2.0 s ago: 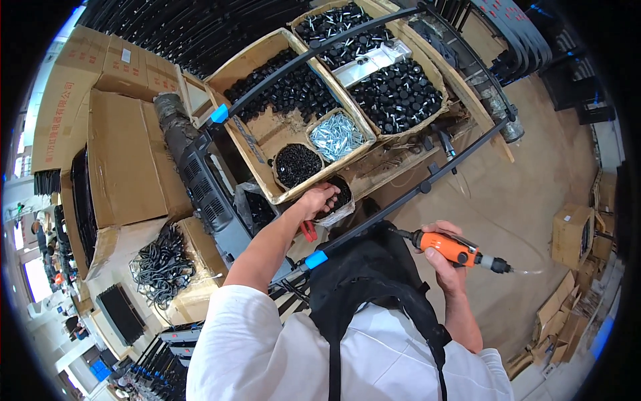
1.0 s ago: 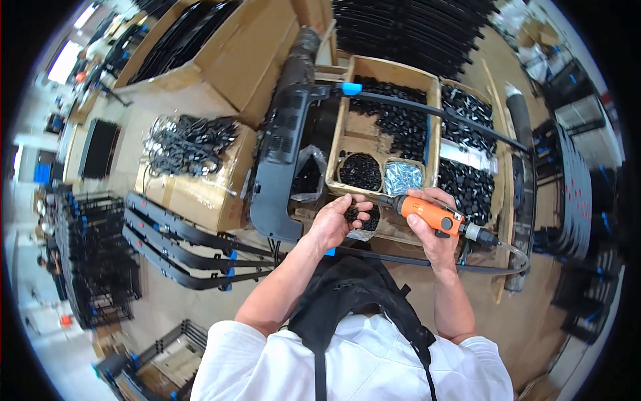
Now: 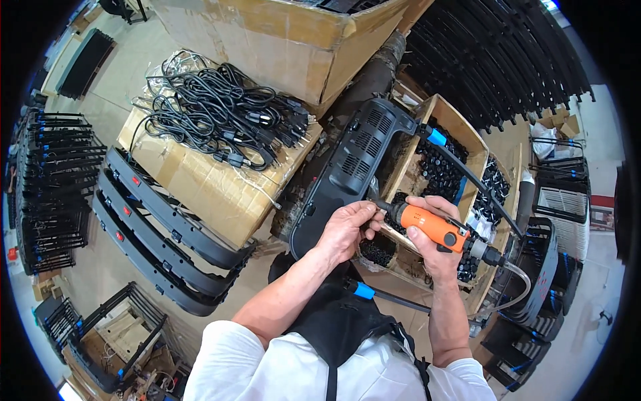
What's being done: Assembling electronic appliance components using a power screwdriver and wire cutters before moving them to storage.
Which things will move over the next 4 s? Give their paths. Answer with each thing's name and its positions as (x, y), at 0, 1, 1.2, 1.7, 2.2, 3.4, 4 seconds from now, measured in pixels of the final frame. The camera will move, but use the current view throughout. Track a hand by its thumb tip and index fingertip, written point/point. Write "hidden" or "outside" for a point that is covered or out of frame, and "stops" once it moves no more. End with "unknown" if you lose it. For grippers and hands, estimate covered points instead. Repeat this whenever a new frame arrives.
orange pneumatic screwdriver: (437, 229) (422, 219) (424, 213) (392, 175) (394, 171) (391, 171) (382, 171)
handful of small black screws: (365, 227) (358, 206) (358, 206) hidden hidden hidden hidden
left hand: (370, 206)/(377, 208) (352, 184)/(365, 182) (351, 185)/(365, 182) (319, 188)/(329, 182) (330, 189)/(321, 176) stops
right hand: (409, 231)/(428, 200) (395, 222)/(416, 191) (395, 215)/(416, 184) (365, 181)/(378, 150) (367, 178)/(378, 146) (364, 180)/(372, 146) (357, 182)/(361, 149)

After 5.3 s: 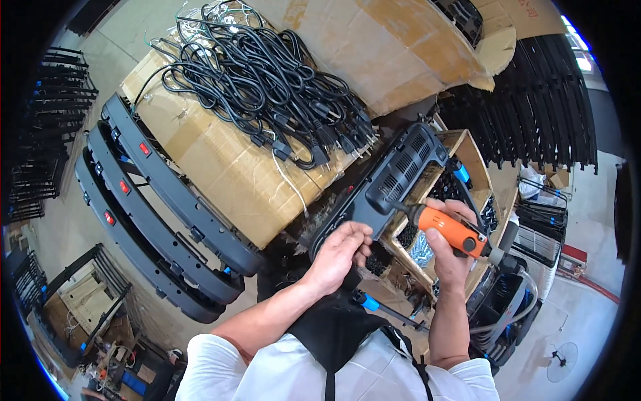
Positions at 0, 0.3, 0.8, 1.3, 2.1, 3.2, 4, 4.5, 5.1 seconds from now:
orange pneumatic screwdriver: (453, 232) (447, 273) (437, 322) (421, 339) (397, 343) (389, 327) (382, 327) (362, 311) (405, 317)
handful of small black screws: hidden (359, 277) (361, 307) (353, 316) (343, 310) hidden (332, 294) (331, 291) (329, 288)
left hand: (362, 233)/(370, 231) (364, 259)/(373, 266) (367, 292)/(374, 294) (361, 303)/(366, 304) (346, 291)/(354, 295) (339, 296)/(345, 300) (330, 269)/(342, 277) (333, 287)/(341, 295) (330, 270)/(345, 270)
right hand: (427, 233)/(446, 203) (428, 274)/(446, 247) (420, 323)/(438, 302) (401, 340)/(419, 322) (376, 340)/(393, 326) (368, 323)/(380, 306) (359, 325)/(373, 308) (341, 308)/(347, 295) (378, 317)/(397, 292)

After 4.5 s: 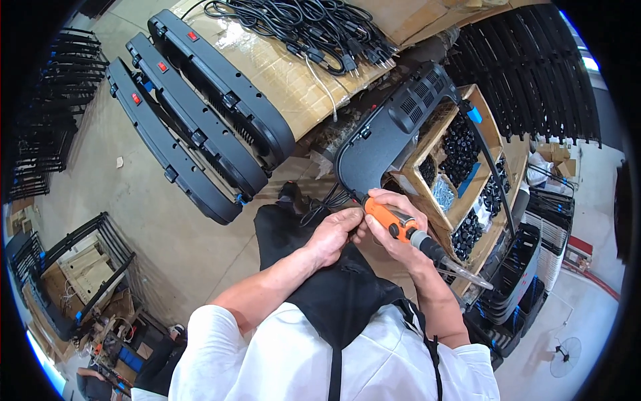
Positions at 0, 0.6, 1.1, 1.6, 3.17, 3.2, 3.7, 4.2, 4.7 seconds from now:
orange pneumatic screwdriver: (395, 222) (444, 216) (443, 207) (428, 192) (508, 154) (512, 152) (512, 118) (496, 107) (492, 104)
handful of small black screws: (357, 213) (356, 206) (362, 201) (369, 195) (435, 146) (440, 142) (460, 140) (454, 136) (449, 127)
left hand: (358, 210)/(367, 220) (357, 184)/(372, 186) (357, 167)/(376, 172) (370, 171)/(381, 172) (432, 121)/(439, 128) (439, 119)/(447, 126) (460, 122)/(465, 129) (458, 126)/(461, 131) (450, 109)/(454, 115)
right hand: (371, 220)/(378, 202) (416, 218)/(433, 188) (414, 210)/(431, 180) (400, 195)/(414, 165) (487, 153)/(497, 130) (492, 151)/(502, 129) (499, 112)/(506, 101) (483, 105)/(486, 94) (481, 104)/(483, 93)

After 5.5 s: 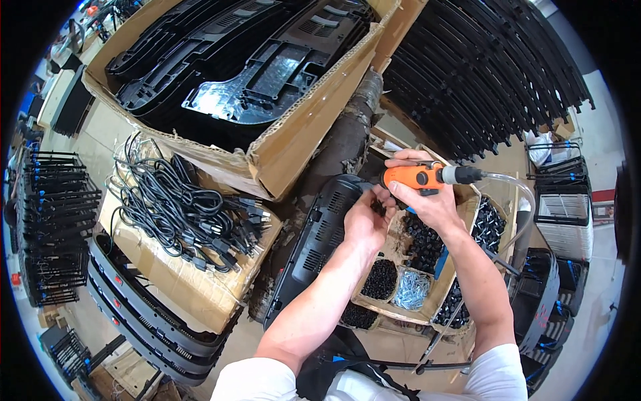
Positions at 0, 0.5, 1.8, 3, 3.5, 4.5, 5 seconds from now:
orange pneumatic screwdriver: (417, 176) (402, 172) (357, 191) (466, 384) outside (391, 316) (391, 316)
handful of small black screws: (379, 208) (374, 249) (347, 215) hidden hidden hidden hidden
black treadmill console frame with blue clips: (314, 251) (314, 251) (314, 251) (314, 251) (314, 251) (307, 241) (302, 258)
left hand: (368, 190)/(382, 187) (366, 230)/(381, 235) (331, 199)/(342, 194) (360, 306)/(364, 306) (369, 337)/(358, 329) (375, 362)/(362, 357) (360, 350)/(365, 350)
right hand: (395, 186)/(400, 157) (380, 186)/(382, 167) (339, 202)/(342, 171) (444, 364)/(469, 336) (406, 400)/(409, 396) (463, 229)/(466, 217) (484, 204)/(486, 215)

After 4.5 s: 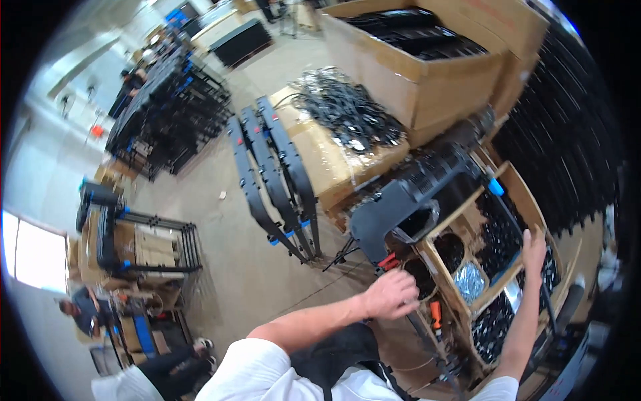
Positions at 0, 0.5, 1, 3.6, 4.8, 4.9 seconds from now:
black treadmill console frame with blue clips: (409, 192) (405, 186) (230, 161) hidden hidden hidden
left hand: (416, 307)/(406, 298) (407, 294)/(408, 303) (209, 259)/(242, 251) unknown
right hand: (526, 233)/(530, 229) (544, 203)/(546, 224) unknown

